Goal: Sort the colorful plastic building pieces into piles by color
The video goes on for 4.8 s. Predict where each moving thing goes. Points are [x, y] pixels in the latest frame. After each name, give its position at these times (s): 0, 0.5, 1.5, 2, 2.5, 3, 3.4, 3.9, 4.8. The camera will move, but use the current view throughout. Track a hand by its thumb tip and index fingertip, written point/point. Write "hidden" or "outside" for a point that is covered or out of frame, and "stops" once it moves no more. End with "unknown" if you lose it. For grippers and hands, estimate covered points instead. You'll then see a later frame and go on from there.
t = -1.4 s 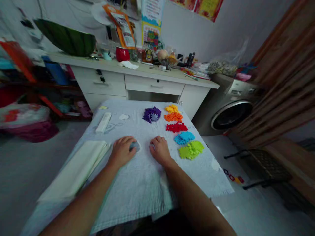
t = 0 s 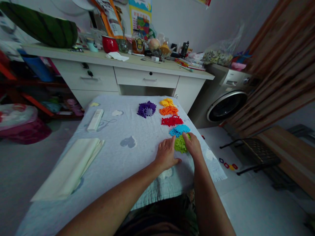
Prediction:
lime green building pieces: [181, 144] [164, 138] [139, 134] [144, 136] [145, 136] [143, 135] [146, 138] [145, 145] [144, 144]
light blue building pieces: [179, 130] [179, 130] [179, 130] [176, 131] [172, 128] [160, 129] [156, 130] [140, 131] [146, 131]
left hand: [180, 160]/[175, 136] [165, 147]/[162, 127] [134, 132]/[121, 119] [141, 137]/[135, 126] [145, 140]/[140, 130] [138, 134]/[137, 129] [144, 138]/[142, 133] [146, 140]/[139, 123] [140, 136]/[138, 131]
right hand: [183, 133]/[184, 135] [165, 126]/[164, 134] [149, 136]/[147, 130] [177, 124]/[187, 122] [167, 130]/[176, 122] [158, 134]/[160, 122] [154, 130]/[157, 120] [147, 131]/[144, 122] [157, 126]/[158, 124]

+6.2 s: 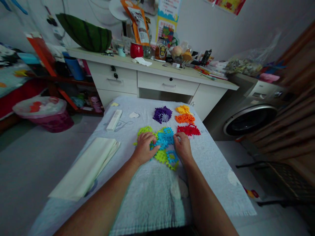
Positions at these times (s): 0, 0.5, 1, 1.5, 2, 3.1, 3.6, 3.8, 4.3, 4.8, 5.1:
lime green building pieces: [159, 153] [160, 151] [160, 152] [160, 152] [160, 152] [146, 131] [147, 123] stops
light blue building pieces: [165, 140] [165, 138] [176, 136] stops
red building pieces: [189, 130] [185, 129] [182, 128] [168, 128] [158, 145] [159, 148] [164, 146] stops
orange building pieces: [185, 119] [185, 119] [185, 119] [185, 119] [185, 119] [185, 119] [184, 118] [183, 117] [179, 116] [171, 117] [156, 134]
left hand: [158, 145]/[155, 145] [148, 137]/[146, 128] [150, 139]/[150, 133] [147, 136]/[147, 131] [153, 139]/[151, 134] [150, 138]/[147, 133] [153, 140]/[147, 133] [155, 142]/[152, 136] [155, 142]/[152, 137] [155, 140]/[152, 131] [156, 140]/[148, 124]

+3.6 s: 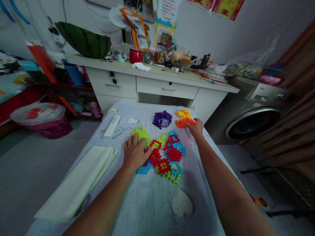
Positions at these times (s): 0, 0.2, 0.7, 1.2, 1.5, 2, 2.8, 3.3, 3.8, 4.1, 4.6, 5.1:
orange building pieces: [185, 123] [183, 122] [179, 121] [170, 123] [154, 142] [154, 143] [157, 143] [157, 168] stops
purple building pieces: [162, 119] [162, 119] [162, 119] [162, 119] [162, 119] [162, 119] [162, 119] [162, 119] [160, 120] [159, 120] [153, 140] [154, 139]
left hand: [152, 147]/[146, 140] [154, 149]/[151, 143] [154, 149]/[151, 143] [154, 147]/[151, 138] [155, 147]/[146, 130] [148, 144]/[147, 143] [152, 146]/[150, 142] [148, 143]/[143, 134] [148, 143]/[144, 135] [148, 143]/[144, 135] [144, 139]/[141, 131] [148, 141]/[142, 133]

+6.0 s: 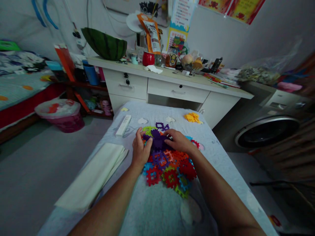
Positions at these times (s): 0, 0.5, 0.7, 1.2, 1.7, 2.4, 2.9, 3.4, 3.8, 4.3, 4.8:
purple building pieces: [159, 143] [156, 157] [157, 159] [158, 157] [157, 158] [161, 154] [164, 151] [165, 151] [161, 154] [161, 153] [160, 151]
left hand: [150, 138]/[142, 128] [151, 139]/[141, 128] [150, 140]/[143, 128] [151, 140]/[149, 133] [154, 144]/[154, 135] [150, 142]/[148, 129] [150, 142]/[146, 129] [151, 141]/[146, 129] [152, 138]/[146, 130] [156, 142]/[148, 129] [152, 138]/[149, 131]
right hand: [164, 143]/[162, 137] [167, 162]/[162, 152] [174, 160]/[171, 155] [173, 144]/[168, 140] [174, 150]/[168, 141] [165, 162]/[160, 156] [175, 138]/[175, 137] [171, 143]/[168, 137] [160, 150]/[157, 138] [169, 148]/[167, 146] [163, 152]/[163, 152]

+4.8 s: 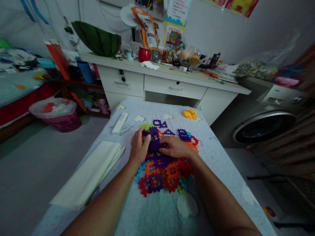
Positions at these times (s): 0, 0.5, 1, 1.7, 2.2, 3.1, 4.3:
purple building pieces: [157, 148] [156, 145] [157, 141] [156, 136] [160, 137] [156, 128] [156, 128]
yellow building pieces: [190, 115] [190, 115] [190, 115] [190, 115] [190, 115] [187, 113] [179, 121]
right hand: [160, 149]/[160, 148] [167, 150]/[161, 147] [161, 166]/[157, 155] [162, 154]/[157, 144] [164, 146]/[163, 145] [182, 114]/[192, 107] [182, 127]/[180, 118]

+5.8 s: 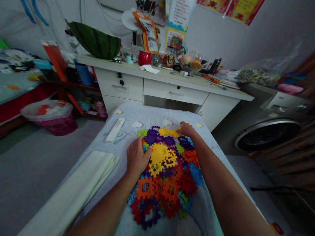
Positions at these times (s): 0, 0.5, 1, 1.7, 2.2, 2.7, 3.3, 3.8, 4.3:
yellow building pieces: [163, 155] [162, 155] [162, 155] [164, 158] [166, 156] [172, 155] [161, 162] [163, 157] [165, 155]
left hand: [149, 146]/[145, 137] [149, 146]/[145, 137] [148, 146]/[145, 137] [148, 146]/[147, 140] [162, 168]/[159, 145] [167, 161]/[171, 145] [150, 160]/[143, 139] [149, 209]/[149, 165] [155, 197]/[157, 162]
right hand: [178, 131]/[180, 125] [168, 133]/[169, 128] [167, 135]/[167, 129] [175, 160]/[173, 146] [173, 163]/[180, 146] [173, 162]/[174, 150] [173, 163]/[172, 155] [184, 156]/[185, 147] [178, 167]/[187, 151]

